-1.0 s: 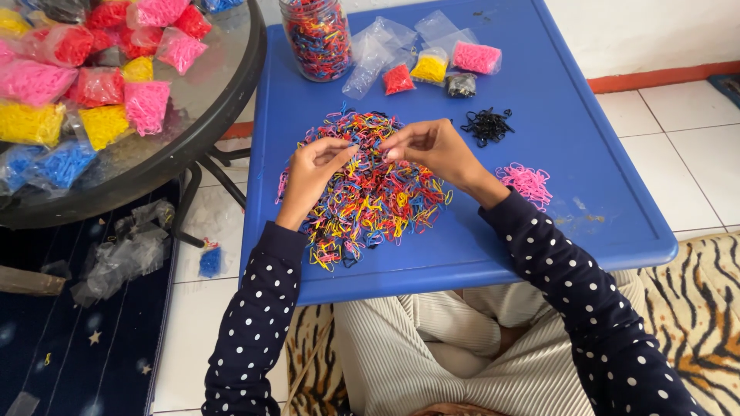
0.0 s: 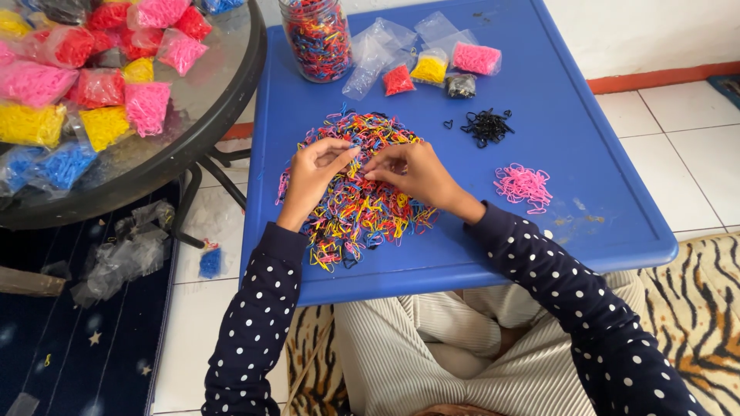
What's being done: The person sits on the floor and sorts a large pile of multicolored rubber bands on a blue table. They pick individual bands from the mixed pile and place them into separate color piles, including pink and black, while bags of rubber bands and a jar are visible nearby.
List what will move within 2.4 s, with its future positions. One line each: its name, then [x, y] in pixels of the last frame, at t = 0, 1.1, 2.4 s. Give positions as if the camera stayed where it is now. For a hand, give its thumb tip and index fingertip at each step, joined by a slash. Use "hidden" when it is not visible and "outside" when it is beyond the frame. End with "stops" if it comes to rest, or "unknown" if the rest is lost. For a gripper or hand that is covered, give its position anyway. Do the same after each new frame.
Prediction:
right hand: [366, 177]/[366, 171] [372, 170]/[370, 163] [372, 163]/[372, 155]

